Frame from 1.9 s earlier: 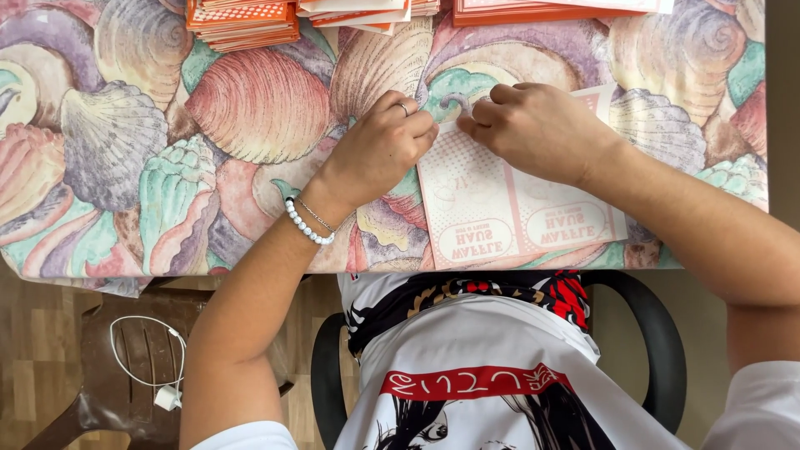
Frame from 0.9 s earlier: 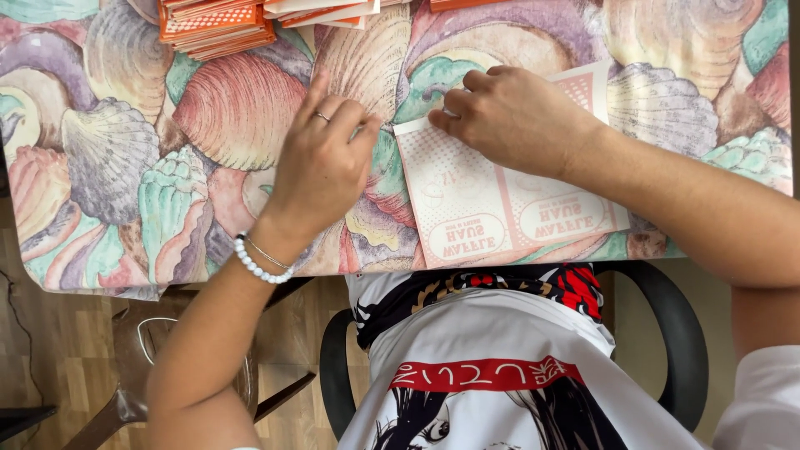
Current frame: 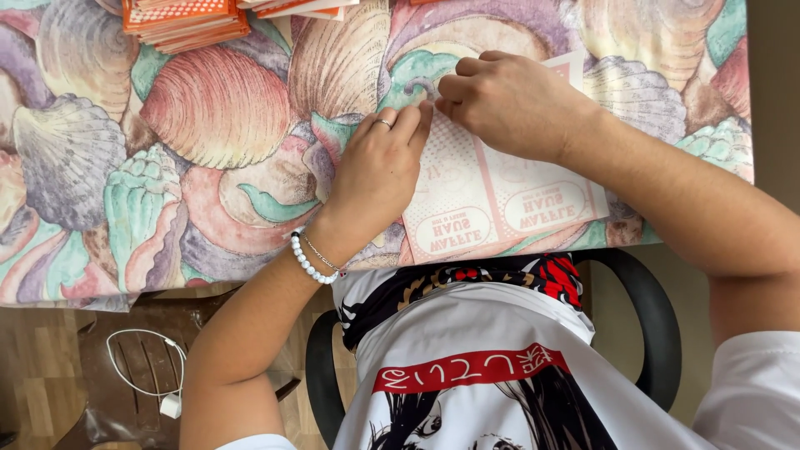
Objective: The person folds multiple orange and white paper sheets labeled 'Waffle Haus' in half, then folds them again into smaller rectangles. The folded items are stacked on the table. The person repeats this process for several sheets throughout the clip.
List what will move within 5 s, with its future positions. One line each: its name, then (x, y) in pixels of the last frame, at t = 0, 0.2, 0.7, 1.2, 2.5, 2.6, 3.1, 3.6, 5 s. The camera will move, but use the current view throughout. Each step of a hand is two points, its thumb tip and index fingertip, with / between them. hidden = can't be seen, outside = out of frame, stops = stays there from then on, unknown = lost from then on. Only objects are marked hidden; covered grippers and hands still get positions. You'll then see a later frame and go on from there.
orange and white Waffle Haus paper sheet: (490, 160) (485, 161) (480, 165) (475, 160) (479, 161) (477, 163) (475, 165) (474, 167) (526, 125)
left hand: (407, 140)/(429, 101) (415, 141)/(430, 96) (412, 138)/(442, 100) (436, 132)/(456, 84) (454, 135)/(478, 83) (452, 132)/(477, 85) (455, 125)/(481, 92) (476, 134)/(495, 86) (507, 67)/(479, 66)
right hand: (459, 105)/(468, 112) (477, 101)/(481, 98) (468, 100)/(493, 98) (508, 82)/(514, 79) (513, 85)/(530, 97) (512, 84)/(530, 99) (534, 82)/(545, 90) (550, 85)/(558, 105) (702, 88)/outside

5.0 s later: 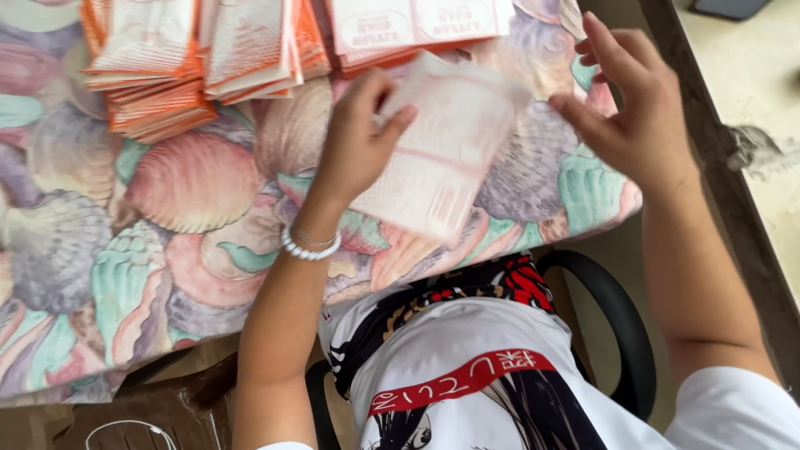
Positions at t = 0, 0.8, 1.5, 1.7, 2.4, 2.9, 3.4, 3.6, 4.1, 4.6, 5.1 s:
orange and white Waffle Haus paper sheet: (438, 148) (364, 142) (381, 135) (386, 139) (398, 199) (398, 187) stops
left hand: (413, 107)/(390, 109) (255, 163)/(283, 154) (287, 166)/(317, 174) (289, 171)/(321, 173) (327, 186)/(329, 222) (301, 197)/(271, 177) (313, 179)/(307, 158) (313, 179)/(309, 154) (317, 178)/(307, 142) (316, 173)/(310, 151) (317, 173)/(306, 145)
right hand: (553, 100)/(589, 15) (388, 143)/(405, 113) (378, 148)/(403, 124) (384, 152)/(407, 122) (293, 139)/(298, 133) (310, 137)/(314, 135) (311, 136)/(306, 135) (313, 140)/(306, 136) (321, 135)/(315, 138) (321, 141)/(313, 146) (330, 137)/(315, 148)

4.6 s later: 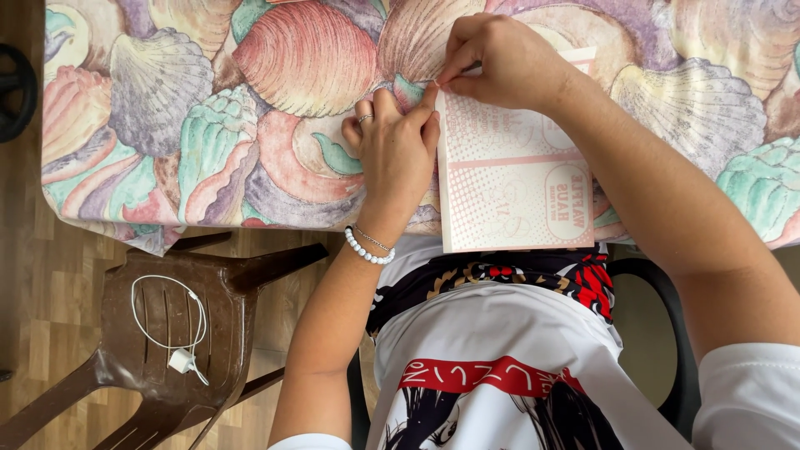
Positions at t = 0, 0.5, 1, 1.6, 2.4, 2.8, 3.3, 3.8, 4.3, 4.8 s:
orange and white Waffle Haus paper sheet: (515, 157) (517, 157) (517, 164) (510, 168) (505, 166) (501, 169) stops
left hand: (435, 116)/(437, 89) (436, 117)/(436, 81) (436, 121)/(433, 84) (432, 110)/(449, 71) (435, 114)/(447, 81) (443, 108)/(455, 92) (441, 121)/(469, 84) (446, 116)/(471, 83) (466, 120)/(496, 79) (464, 118)/(496, 81)
right hand: (449, 81)/(440, 84) (461, 80)/(440, 88) (464, 92)/(477, 96) (485, 77)/(469, 92) (475, 85)/(497, 91) (532, 88)/(521, 83) (538, 86)/(542, 93) (529, 85)/(548, 95) (570, 81)/(589, 108) (592, 92)/(589, 113)

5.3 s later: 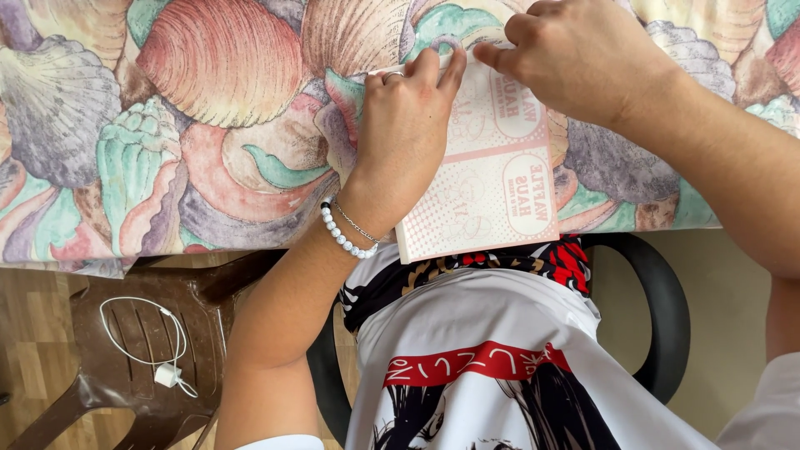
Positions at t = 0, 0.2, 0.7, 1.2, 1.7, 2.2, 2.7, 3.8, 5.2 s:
orange and white Waffle Haus paper sheet: (472, 153) (472, 153) (472, 148) (509, 144) (536, 123) (537, 139) (487, 117) (477, 136) (479, 140)
left hand: (420, 97)/(454, 52) (422, 95)/(454, 52) (456, 88)/(438, 39) (467, 92)/(439, 57) (403, 170)/(401, 135) (411, 164)/(409, 156) (379, 103)/(391, 95) (414, 200)/(401, 198) (414, 196)/(410, 192)
right hand: (520, 49)/(487, 55) (504, 59)/(510, 43) (592, 31)/(559, 18) (527, 150)/(546, 47) (542, 126)/(580, 93) (560, 139)/(581, 119) (533, 83)/(524, 68) (500, 219)/(448, 193) (489, 180)/(485, 182)

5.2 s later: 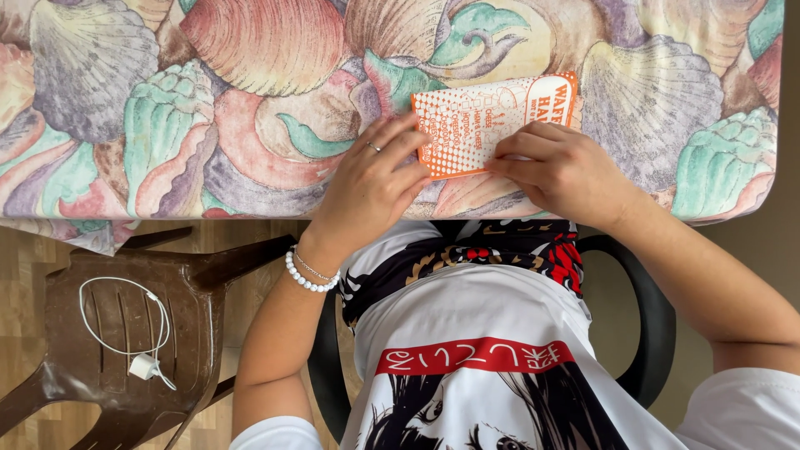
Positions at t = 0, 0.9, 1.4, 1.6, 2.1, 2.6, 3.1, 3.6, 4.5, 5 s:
left hand: (432, 174)/(427, 172) (430, 178)/(442, 151) (428, 179)/(440, 149) (423, 182)/(419, 131) (406, 115)/(407, 92) (405, 104)/(405, 98) (406, 90)/(416, 96) (400, 108)/(416, 105) (424, 145)/(417, 99) (435, 171)/(435, 116)
right hand: (500, 167)/(496, 169) (552, 166)/(518, 171) (465, 188)/(438, 175) (452, 188)/(432, 182) (426, 218)/(437, 184) (432, 212)/(438, 187) (434, 212)/(434, 181) (431, 214)/(435, 180) (433, 212)/(431, 179) (450, 157)/(442, 158)

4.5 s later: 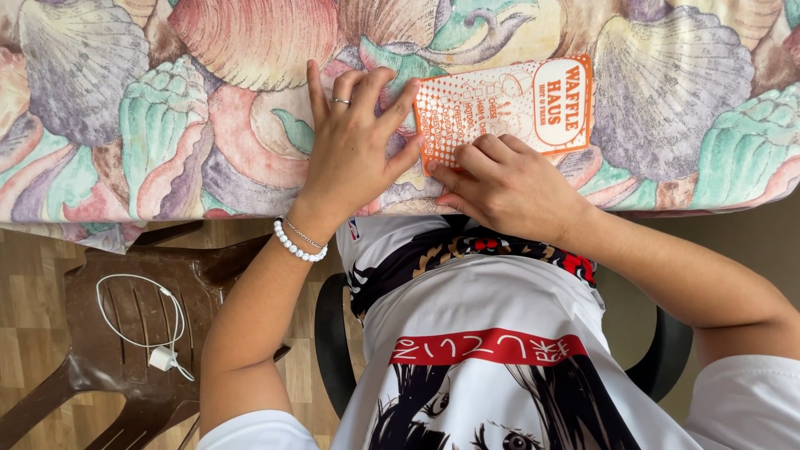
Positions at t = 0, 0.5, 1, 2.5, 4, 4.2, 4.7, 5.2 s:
orange and white Waffle Haus paper sheet: (502, 115) (505, 122) (487, 111) (491, 121) outside outside stops
left hand: (425, 134)/(416, 84) (437, 161)/(436, 102) (429, 158)/(426, 97) (422, 171)/(437, 115) outside outside (355, 11)/outside outside
right hand: (436, 205)/(433, 169) (453, 146)/(444, 147) (444, 116)/(432, 77) (520, 116)/(515, 79) outside outside outside outside

